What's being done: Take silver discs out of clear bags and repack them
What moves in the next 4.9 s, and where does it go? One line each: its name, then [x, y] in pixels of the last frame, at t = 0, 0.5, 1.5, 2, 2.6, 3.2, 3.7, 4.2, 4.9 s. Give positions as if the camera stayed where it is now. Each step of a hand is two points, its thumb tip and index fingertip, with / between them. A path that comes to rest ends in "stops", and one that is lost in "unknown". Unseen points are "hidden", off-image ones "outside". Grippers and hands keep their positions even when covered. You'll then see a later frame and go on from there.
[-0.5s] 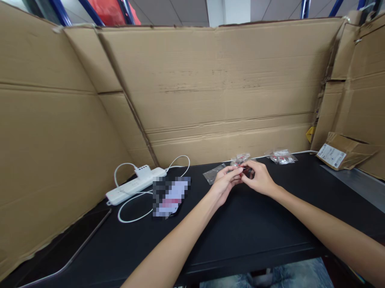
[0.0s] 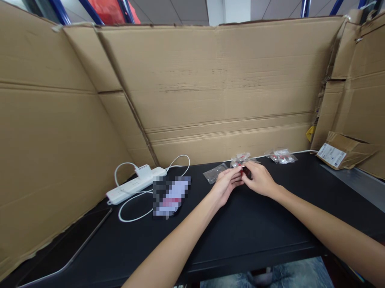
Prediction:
left hand: [242, 168]/[242, 169] [242, 168]/[243, 170] [240, 164]/[244, 170] [240, 165]/[244, 171] [241, 164]/[244, 168] [236, 161]/[244, 170] [235, 162]/[244, 170] [245, 177]/[245, 161] [247, 178]/[248, 165]

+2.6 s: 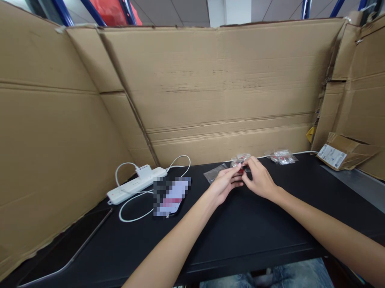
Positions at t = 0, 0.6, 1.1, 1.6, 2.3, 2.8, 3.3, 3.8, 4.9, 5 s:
clear plastic bag: [213, 174] [213, 174] [213, 174] [213, 174] [213, 174] [213, 174] [225, 171] [222, 170] [238, 177] [238, 179]
left hand: [241, 165]/[245, 168] [236, 162]/[244, 171] [236, 162]/[244, 171] [245, 178]/[246, 161] [247, 179]/[248, 165] [248, 177]/[248, 166] [228, 164]/[226, 162] [223, 177]/[220, 169] [236, 175]/[235, 169] [238, 176]/[238, 170]
right hand: [246, 172]/[242, 169] [245, 169]/[244, 171] [243, 169]/[243, 172] [244, 170]/[248, 174] [245, 172]/[247, 175] [246, 176]/[248, 177] [247, 171]/[251, 172] [246, 170]/[253, 173] [249, 172]/[247, 173] [248, 172]/[246, 173]

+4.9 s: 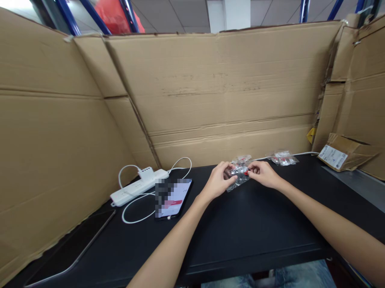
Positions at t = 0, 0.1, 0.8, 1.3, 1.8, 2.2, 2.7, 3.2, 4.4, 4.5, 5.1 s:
silver disc with red center: [241, 171] [241, 173] [238, 174] [238, 176] [241, 177] [243, 174] [242, 178] [241, 179] [243, 182] [242, 182] [244, 185]
silver disc with red knob: [243, 171] [243, 173] [240, 174] [238, 176] [241, 177] [243, 174] [242, 177] hidden [243, 181] [242, 181] [244, 184]
left hand: [237, 176]/[236, 170] [238, 177]/[238, 171] [243, 178]/[243, 176] [243, 175]/[239, 171] [243, 173]/[241, 169] [243, 180]/[245, 174] [241, 180]/[243, 179] [242, 181]/[244, 180] [241, 171]/[245, 176] [241, 170]/[245, 174] [238, 169]/[239, 165]
right hand: [249, 173]/[247, 174] [248, 174]/[246, 174] [246, 171]/[244, 170] [245, 168]/[245, 166] [246, 167]/[247, 168] [246, 165]/[249, 165] [247, 167]/[248, 165] [244, 178]/[242, 174] [246, 172]/[247, 174] [247, 170]/[248, 172] [249, 166]/[246, 164]

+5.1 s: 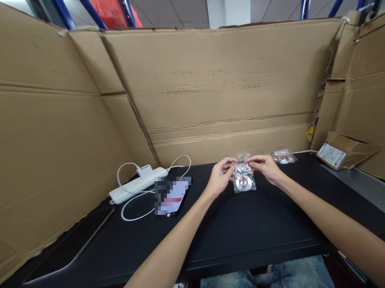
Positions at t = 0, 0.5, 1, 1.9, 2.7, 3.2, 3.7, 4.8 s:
silver disc with red center: [244, 183] [242, 180] [243, 181] [244, 183] [238, 177] [265, 155] [281, 159] hidden
silver disc with red knob: [244, 182] [242, 180] [243, 181] [245, 183] [239, 177] [265, 155] [282, 159] hidden
clear plastic bag: [244, 178] [242, 176] [243, 177] [245, 179] [241, 173] [265, 151] [281, 156] [282, 156]
left hand: [238, 168]/[239, 163] [238, 169]/[237, 168] [242, 171]/[240, 167] [240, 170]/[239, 178] [237, 166]/[237, 170] [231, 161]/[231, 165] [237, 171]/[238, 176] [239, 174]/[240, 178]
right hand: [248, 165]/[246, 162] [249, 166]/[248, 167] [243, 171]/[243, 172] [245, 170]/[244, 171] [244, 179]/[241, 172] [267, 154]/[268, 155] [287, 158]/[288, 155] [258, 167]/[254, 165]

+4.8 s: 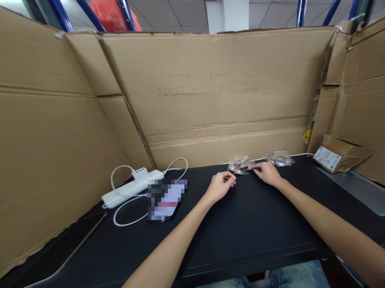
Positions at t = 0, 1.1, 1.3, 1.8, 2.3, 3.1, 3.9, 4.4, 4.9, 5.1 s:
clear plastic bag: [248, 166] [233, 170] [231, 170] [233, 171] [233, 172] [226, 174] [208, 181] stops
silver disc with red center: hidden [233, 170] [231, 167] [236, 168] [236, 171] [243, 170] [239, 179] [235, 179] [232, 178] [232, 177]
silver disc with red knob: hidden hidden hidden [237, 168] [237, 171] [244, 170] [242, 179] [243, 179] [252, 176] [251, 177]
left hand: [236, 177]/[236, 182] [231, 169]/[228, 168] [231, 169]/[227, 166] [234, 170]/[232, 167] [232, 168]/[232, 165] [219, 168]/[219, 166] [245, 186]/[246, 173] [241, 187]/[239, 178] [239, 184]/[236, 173] [238, 184]/[238, 172]
right hand: [255, 170]/[251, 168] [237, 177]/[231, 176] [240, 172]/[236, 171] [243, 169]/[238, 163] [242, 170]/[239, 170] [246, 167]/[246, 169] [238, 173]/[243, 175] [240, 171]/[243, 174] [252, 173]/[253, 173] [243, 172]/[242, 173]

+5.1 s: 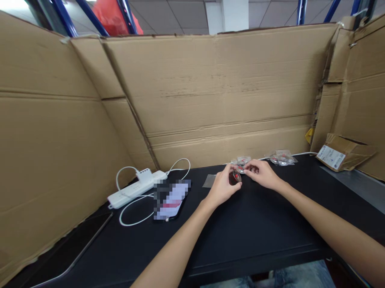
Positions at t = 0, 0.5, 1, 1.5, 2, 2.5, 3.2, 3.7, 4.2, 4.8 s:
silver disc with red center: [235, 177] [237, 180] [237, 180] [238, 180] [240, 183] stops
left hand: [241, 183]/[240, 171] [242, 187]/[245, 176] [240, 187]/[242, 175] [241, 187]/[242, 175] [243, 190]/[243, 181] [243, 190]/[243, 181] [244, 190]/[243, 182] [244, 190]/[244, 183] [244, 190]/[244, 182] [238, 185]/[240, 179]
right hand: [246, 172]/[245, 172] [241, 181]/[242, 182] [245, 173]/[249, 177] [246, 166]/[250, 174] [257, 164]/[253, 166] [257, 175]/[255, 178] [249, 172]/[256, 181] [255, 174]/[251, 178] [252, 172]/[250, 176] [256, 166]/[253, 168]

